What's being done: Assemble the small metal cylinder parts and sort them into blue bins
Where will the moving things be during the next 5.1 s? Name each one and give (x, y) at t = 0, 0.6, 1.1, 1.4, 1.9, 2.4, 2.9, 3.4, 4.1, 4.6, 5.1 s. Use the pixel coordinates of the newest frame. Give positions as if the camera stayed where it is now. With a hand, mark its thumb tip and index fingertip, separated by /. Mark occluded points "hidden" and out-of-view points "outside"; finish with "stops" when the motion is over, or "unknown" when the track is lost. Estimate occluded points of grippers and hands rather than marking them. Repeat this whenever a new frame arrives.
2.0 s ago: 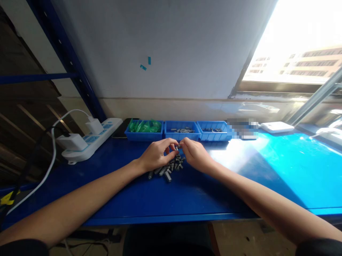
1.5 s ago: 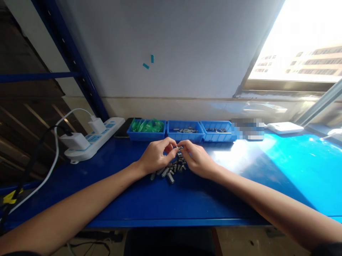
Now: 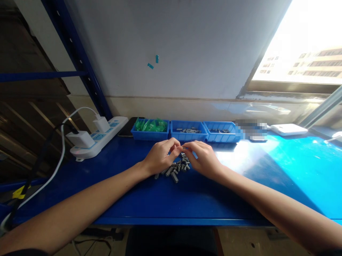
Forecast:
small metal cylinder part: (182, 147) (182, 148) (191, 143) hidden hidden hidden hidden hidden hidden hidden hidden
left hand: (182, 148)/(180, 150) (182, 147)/(181, 151) (184, 152)/(184, 159) (188, 162)/(189, 154) (179, 156)/(181, 154) (175, 153)/(175, 152) (180, 148)/(178, 153) (184, 145)/(183, 144) (184, 147)/(188, 148) (184, 151)/(185, 148) (185, 147)/(183, 151)
right hand: (184, 150)/(183, 152) (184, 153)/(182, 147) (194, 143)/(192, 145) (225, 120)/(228, 118) (188, 151)/(181, 148) (182, 153)/(178, 148) (182, 150)/(180, 150) (187, 141)/(188, 149) (187, 143)/(190, 153) (184, 146)/(189, 156) (185, 150)/(184, 150)

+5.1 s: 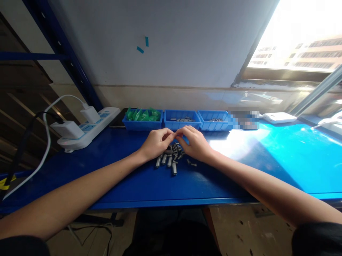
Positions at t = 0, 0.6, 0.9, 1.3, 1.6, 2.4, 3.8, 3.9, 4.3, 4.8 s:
left hand: (177, 134)/(176, 139) (177, 137)/(176, 137) (176, 135)/(176, 139) (178, 139)/(177, 132) (176, 135)/(176, 134) (175, 134)/(175, 141) (171, 135)/(169, 144) (172, 134)/(169, 144) (174, 141)/(174, 131) (172, 138)/(173, 140)
right hand: (177, 137)/(176, 138) (179, 133)/(179, 139) (178, 139)/(175, 137) (180, 133)/(180, 139) (177, 138)/(176, 132) (177, 139)/(176, 138) (177, 142)/(175, 138) (175, 144)/(175, 140) (179, 135)/(181, 142) (177, 142)/(176, 138)

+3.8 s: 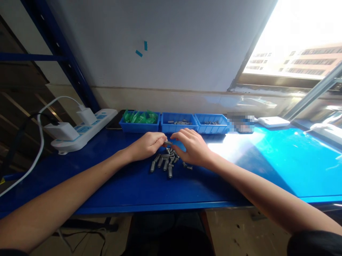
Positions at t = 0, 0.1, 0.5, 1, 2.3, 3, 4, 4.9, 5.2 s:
small metal cylinder part: (168, 141) (168, 142) (172, 138) (173, 142) (171, 140) (172, 139) (195, 120) hidden hidden
left hand: (167, 138)/(166, 147) (168, 137)/(166, 147) (171, 144)/(171, 134) (169, 141)/(170, 143) (171, 143)/(172, 139) (168, 139)/(169, 142) (168, 147)/(169, 147) (170, 140)/(169, 140) (173, 141)/(172, 143)
right hand: (173, 146)/(171, 141) (172, 147)/(171, 143) (176, 138)/(177, 145) (173, 145)/(172, 142) (174, 141)/(178, 147) (173, 145)/(172, 139) (194, 122)/(196, 120) (174, 146)/(172, 138) (174, 144)/(173, 142)

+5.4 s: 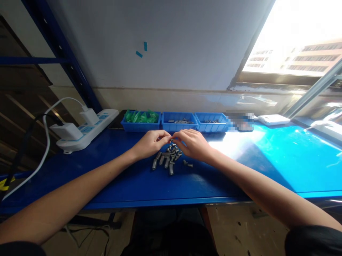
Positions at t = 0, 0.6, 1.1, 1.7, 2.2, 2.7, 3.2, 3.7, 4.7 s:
left hand: (172, 137)/(172, 142) (172, 141)/(172, 139) (172, 140)/(174, 140) (171, 143)/(169, 148) (171, 144)/(176, 137) (173, 136)/(172, 136) (173, 143)/(176, 132) (173, 135)/(173, 140) (167, 142)/(170, 139)
right hand: (173, 142)/(173, 139) (174, 140)/(174, 141) (174, 142)/(176, 145) (174, 144)/(178, 152) (176, 141)/(181, 149) (172, 143)/(171, 134) (177, 134)/(177, 138) (173, 141)/(171, 136) (173, 138)/(175, 142)

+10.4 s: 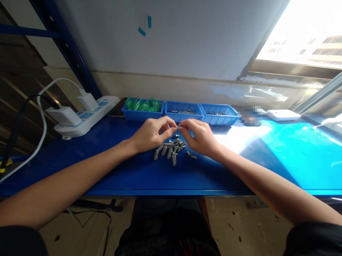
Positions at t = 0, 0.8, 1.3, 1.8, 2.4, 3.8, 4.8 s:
left hand: (176, 131)/(176, 129) (172, 128)/(171, 131) (165, 137)/(172, 138) (172, 138)/(172, 136) (177, 133)/(176, 136) (176, 136)/(175, 138) (177, 137)/(178, 134)
right hand: (179, 129)/(178, 130) (182, 126)/(180, 127) (220, 105)/(221, 99) (189, 128)/(183, 129) (178, 136)/(177, 135) (179, 136)/(179, 138) (178, 136)/(179, 138)

